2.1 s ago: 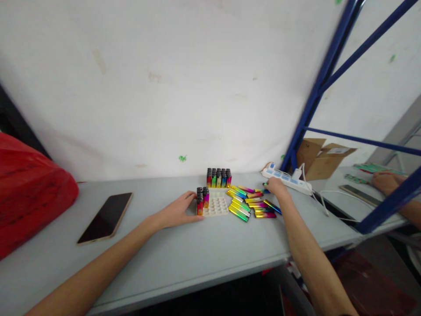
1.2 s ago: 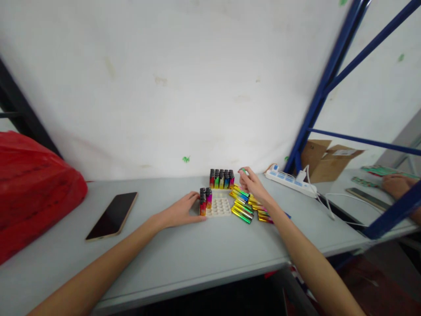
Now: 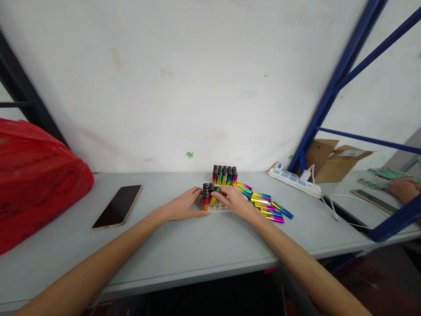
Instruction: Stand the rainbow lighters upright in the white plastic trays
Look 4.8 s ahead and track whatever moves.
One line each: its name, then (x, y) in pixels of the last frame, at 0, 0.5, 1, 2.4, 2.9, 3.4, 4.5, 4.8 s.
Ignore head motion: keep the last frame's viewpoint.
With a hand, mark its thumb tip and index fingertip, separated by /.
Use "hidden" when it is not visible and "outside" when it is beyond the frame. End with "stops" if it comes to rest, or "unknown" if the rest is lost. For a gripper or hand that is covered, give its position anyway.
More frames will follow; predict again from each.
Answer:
magenta and gold lighter: (244, 186) (244, 186) (245, 186) (230, 188) (229, 188) (229, 185) (211, 202) (211, 202)
right hand: (210, 194)/(218, 201) (207, 203)/(214, 201) (245, 186)/(246, 186) (225, 176)/(230, 194) (225, 178)/(228, 195) (227, 176)/(222, 189) (233, 184)/(234, 189) (237, 190)/(239, 190)

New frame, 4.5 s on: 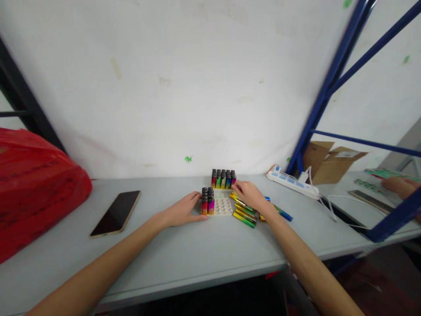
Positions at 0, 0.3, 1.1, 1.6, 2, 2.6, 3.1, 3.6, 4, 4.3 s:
green and gold lighter: hidden (240, 190) (244, 186) (240, 182) (242, 180) (234, 183) (232, 186) (231, 186) (223, 193) (217, 194)
right hand: (231, 187)/(233, 192) (236, 193)/(237, 193) (238, 177)/(239, 182) (235, 177)/(241, 181) (233, 177)/(239, 181) (227, 180)/(235, 191) (224, 183)/(232, 193) (223, 184)/(227, 192) (218, 187)/(226, 197) (212, 197)/(218, 200)

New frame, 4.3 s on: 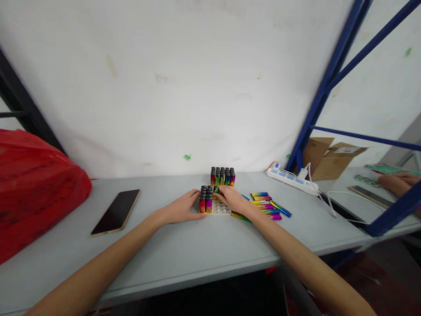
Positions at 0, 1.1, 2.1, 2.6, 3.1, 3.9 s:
blue and gold lighter: hidden (239, 186) (235, 185) (228, 185) (219, 192) (216, 194)
right hand: (212, 195)/(217, 198) (236, 188)/(235, 188) (226, 183)/(235, 191) (220, 185)/(226, 192) (217, 189)/(224, 196) (234, 197)/(235, 195)

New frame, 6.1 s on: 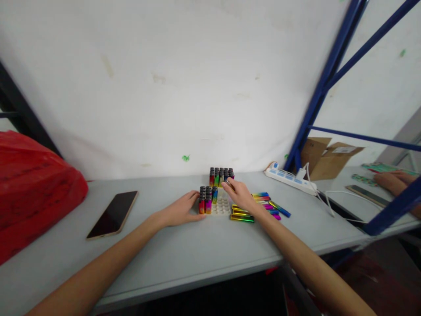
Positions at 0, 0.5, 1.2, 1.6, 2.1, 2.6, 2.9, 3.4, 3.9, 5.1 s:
silver and gold lighter: (230, 185) (219, 197) (215, 199) (215, 199) (215, 199) (215, 199) (215, 199) (215, 199) hidden hidden
green and gold lighter: hidden hidden (242, 208) (239, 193) (233, 187) (233, 185) (232, 182) (221, 200) (217, 202) (215, 201)
right hand: (222, 184)/(230, 191) (216, 191)/(225, 199) (232, 200)/(235, 201) (237, 195)/(237, 195) (227, 179)/(231, 189) (223, 183)/(233, 193) (224, 181)/(230, 190) (215, 194)/(227, 203) (211, 204)/(222, 207) (277, 203)/(275, 200)

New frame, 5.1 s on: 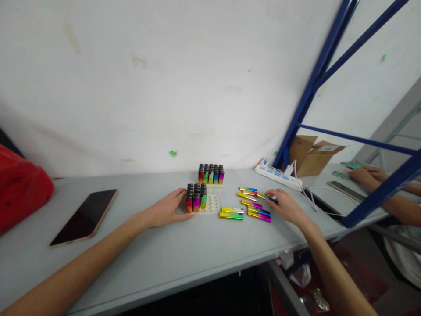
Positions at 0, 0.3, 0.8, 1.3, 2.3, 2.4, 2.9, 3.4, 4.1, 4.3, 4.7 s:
blue and gold lighter: (267, 198) (257, 179) (213, 175) (215, 183) (202, 197) (197, 200) (200, 200) (196, 205) stops
blue and gold lighter: (248, 190) (248, 190) (248, 190) (248, 190) (248, 190) (248, 190) (248, 190) (242, 189) (235, 189) (233, 185) (226, 185)
right hand: (265, 200)/(263, 197) (254, 176)/(253, 175) (211, 171)/(217, 181) (212, 181)/(218, 190) (207, 192)/(218, 200) (205, 196)/(217, 202) (202, 205)/(211, 206) (231, 183)/(232, 186) (233, 193)/(236, 193) (227, 187)/(234, 194) (219, 179)/(227, 185)

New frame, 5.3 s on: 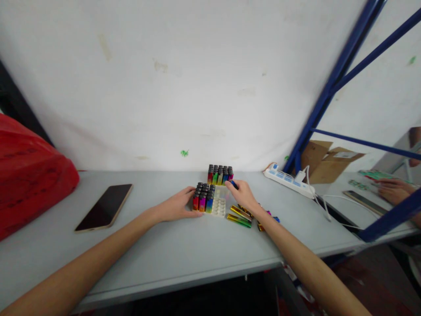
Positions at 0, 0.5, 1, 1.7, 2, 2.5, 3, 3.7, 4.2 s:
blue and gold lighter: (234, 184) (229, 183) (219, 192) (218, 193) (218, 193) (218, 193) (218, 193) (218, 193) hidden
red and gold lighter: (248, 204) (248, 204) (248, 204) (248, 204) (240, 191) (235, 184) (233, 183) (231, 184) (220, 195)
right hand: (225, 181)/(234, 191) (221, 182)/(226, 191) (215, 190)/(222, 197) (240, 203)/(241, 200) (238, 192)/(238, 194) (225, 183)/(230, 185) (225, 179)/(230, 190) (223, 182)/(229, 191) (218, 191)/(224, 198)

